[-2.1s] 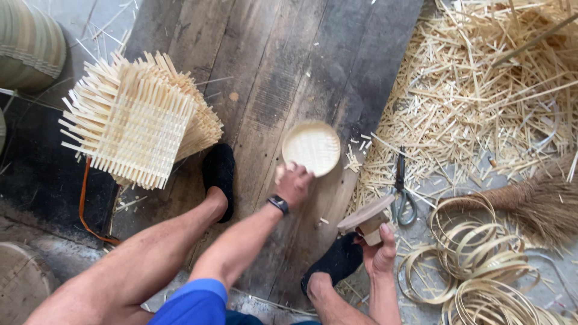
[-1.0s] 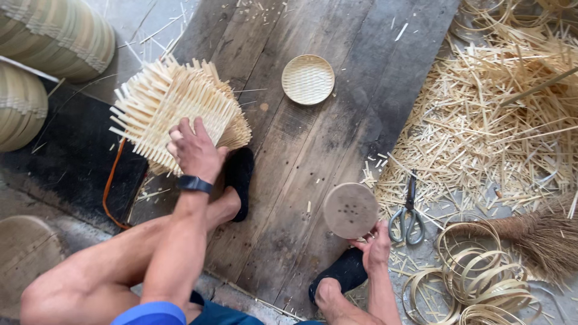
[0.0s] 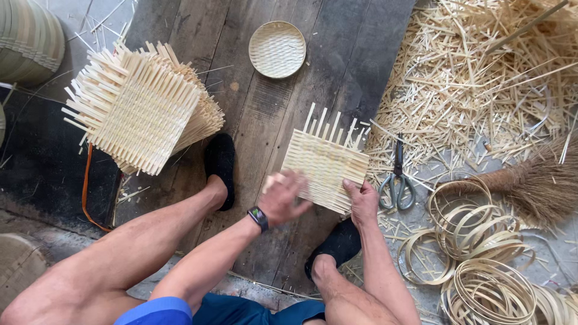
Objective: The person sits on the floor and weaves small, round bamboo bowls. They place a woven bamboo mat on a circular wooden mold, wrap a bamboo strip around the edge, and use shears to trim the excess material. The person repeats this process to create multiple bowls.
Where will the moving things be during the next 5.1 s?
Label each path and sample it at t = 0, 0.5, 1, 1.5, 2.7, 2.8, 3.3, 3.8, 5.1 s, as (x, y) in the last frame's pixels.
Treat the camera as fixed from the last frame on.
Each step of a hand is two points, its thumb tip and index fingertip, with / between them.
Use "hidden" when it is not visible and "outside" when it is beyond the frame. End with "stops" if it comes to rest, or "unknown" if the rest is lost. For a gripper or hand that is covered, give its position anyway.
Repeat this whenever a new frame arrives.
bamboo strip ring: hidden hidden (467, 200) (474, 190) (354, 277) (353, 275) (353, 213) (341, 202) (326, 169)
left hand: (304, 196)/(300, 175) (290, 165)/(285, 165) (295, 165)/(288, 161) (338, 171)/(337, 160) (354, 180)/(353, 219) (354, 182)/(354, 217) (324, 162)/(325, 174) (323, 151)/(319, 164) (300, 158)/(297, 154)
right hand: (346, 183)/(346, 177) (343, 179)/(345, 175) (431, 213)/(443, 213) (457, 197)/(457, 197) (348, 227)/(355, 223) (344, 219)/(354, 216) (412, 191)/(393, 204) (396, 186)/(382, 213) (355, 174)/(359, 170)

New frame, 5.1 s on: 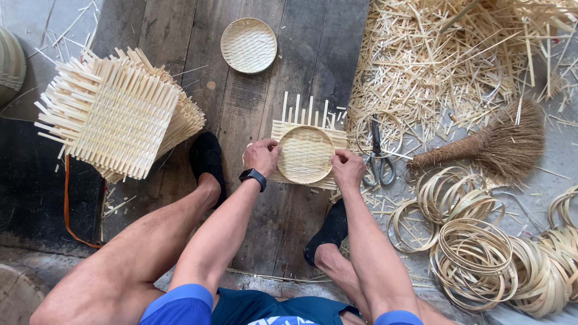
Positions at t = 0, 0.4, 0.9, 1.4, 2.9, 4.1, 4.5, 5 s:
left hand: (279, 146)/(276, 143) (278, 146)/(275, 145) (279, 148)/(275, 146) (276, 148)/(273, 146) (307, 127)/(306, 124) (306, 123)/(304, 124) (306, 123)/(304, 124) (282, 140)/(279, 142)
right hand: (333, 155)/(336, 152) (334, 155)/(337, 151) (333, 155)/(337, 153) (331, 155)/(337, 152) (305, 180)/(306, 180) (317, 139)/(321, 134) (316, 121)/(314, 124) (288, 128)/(299, 129)

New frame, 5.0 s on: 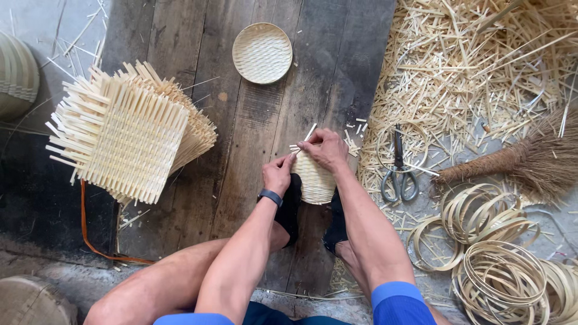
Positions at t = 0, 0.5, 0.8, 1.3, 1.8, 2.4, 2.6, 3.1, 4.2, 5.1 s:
round wooden mold: hidden hidden (303, 189) (307, 192) (311, 178) (324, 175) (327, 174) (329, 173) (333, 172) (339, 177)
woven bamboo mat: (315, 174) (316, 178) (289, 193) (314, 195) (316, 177) (328, 172) (329, 172) (332, 171) (335, 170) (340, 175)
bamboo strip ring: (402, 147) (402, 147) (402, 147) (402, 147) (433, 179) (457, 210) stops
metal shears: (398, 169) (398, 169) (398, 169) (398, 169) (398, 169) (398, 169) (398, 169) (390, 168) (376, 190) (376, 185)
left hand: (293, 155)/(290, 156) (292, 156)/(289, 155) (273, 170)/(273, 161) (292, 192)/(288, 180) (315, 198)/(302, 169) (285, 170)/(276, 160) (288, 170)/(281, 159) (334, 194)/(319, 166) (340, 192)/(324, 163) (337, 198)/(335, 166)
right hand: (298, 145)/(311, 145) (327, 170)/(334, 161) (308, 215)/(311, 210) (405, 192)/(413, 191) (407, 179)/(407, 181) (312, 188)/(336, 156) (312, 190)/(333, 158) (384, 192)/(404, 183) (378, 201)/(390, 203) (384, 192)/(392, 193)

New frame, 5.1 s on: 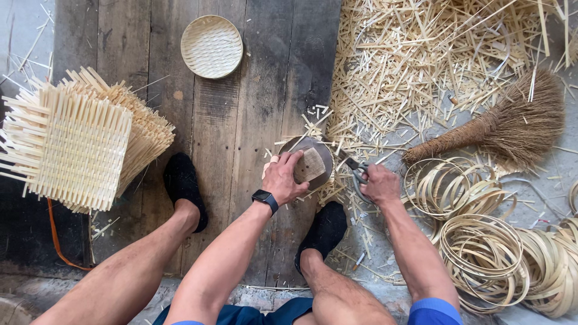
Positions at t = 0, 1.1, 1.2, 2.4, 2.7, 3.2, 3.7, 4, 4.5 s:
round wooden mold: (306, 163) (301, 165) (301, 165) (295, 169) (295, 168) (296, 165) (295, 167) stops
woven bamboo mat: (306, 161) (301, 162) (301, 162) (295, 167) (295, 167) (296, 165) (295, 166) stops
metal shears: (355, 167) (347, 165) (342, 164) (340, 164) (338, 161) (335, 161) (338, 165) (333, 162) (331, 162)
left hand: (306, 184)/(300, 152) (302, 189)/(296, 146) (300, 192)/(301, 149) (297, 187)/(295, 150) (292, 185)/(303, 150) (308, 182)/(281, 146) (304, 189)/(288, 146) (300, 193)/(291, 146) (304, 185)/(279, 146)
right hand: (363, 174)/(371, 174) (359, 174)/(367, 172) (345, 176)/(362, 168) (352, 172)/(362, 171) (343, 175)/(361, 166) (340, 173)/(355, 167) (350, 175)/(360, 171) (346, 171)/(356, 170) (342, 173)/(352, 168)

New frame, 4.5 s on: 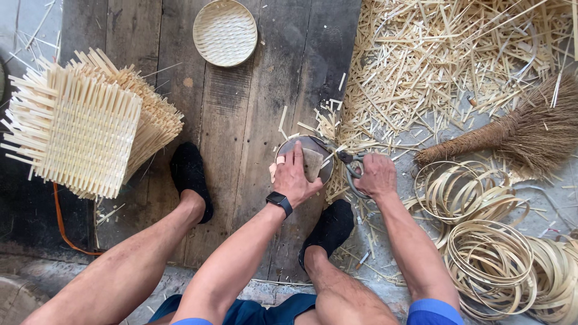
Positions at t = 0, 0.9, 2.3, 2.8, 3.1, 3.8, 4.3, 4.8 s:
round wooden mold: (305, 162) (310, 167) (309, 169) (306, 172) (314, 164) (318, 171) (365, 176) (360, 180)
woven bamboo mat: (305, 161) (310, 165) (309, 170) (304, 172) (305, 157) (300, 159) (282, 152) (274, 93)
bamboo strip ring: hidden (310, 165) (309, 170) (304, 172) (307, 159) (302, 161) (282, 152) (274, 93)
metal shears: (346, 158) (388, 147) stops
left hand: (318, 180)/(295, 140) (304, 140)/(302, 135) (294, 186)/(294, 190) (288, 181)/(287, 182) (294, 164)/(295, 159) (288, 152)/(291, 154) (301, 168)/(291, 152) (266, 125)/(272, 122)
right hand: (357, 170)/(368, 166) (335, 153)/(336, 153) (328, 187)/(324, 188) (329, 186)/(345, 168) (306, 175)/(329, 165) (326, 177)/(315, 176) (383, 188)/(363, 178) (381, 191)/(363, 184)

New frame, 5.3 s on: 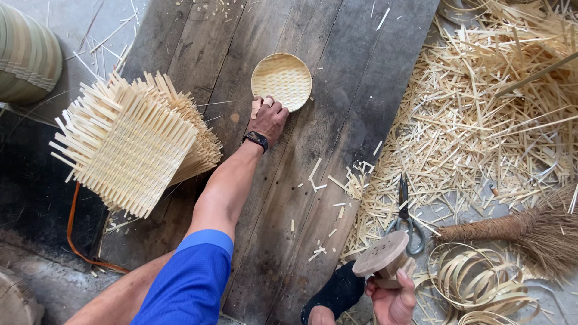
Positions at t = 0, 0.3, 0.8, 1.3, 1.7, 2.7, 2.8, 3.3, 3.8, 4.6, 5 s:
round wooden mold: (383, 258) (381, 258) (329, 217) (316, 215) (315, 213) hidden hidden hidden hidden hidden hidden
woven bamboo mat: (138, 155) (138, 155) (138, 155) (125, 158) (49, 167) (322, 217) (323, 218) (324, 215) (328, 220) (321, 215) (321, 215)
left hand: (283, 114)/(283, 113) (284, 115)/(283, 109) (302, 202)/(305, 207) (158, 193)/(136, 181) (60, 202)/(60, 203) (288, 207)/(282, 200) (289, 211)/(276, 200) (307, 242)/(303, 242) (311, 245)/(307, 246) outside (345, 290)/outside
right hand: (403, 273)/(385, 260) (400, 273)/(382, 259) (363, 237)/(339, 226) (329, 246)/(323, 245) (345, 249)/(337, 244) (347, 236)/(350, 227) (347, 236)/(351, 227) (349, 232)/(353, 224) (393, 245)/(400, 242) outside outside

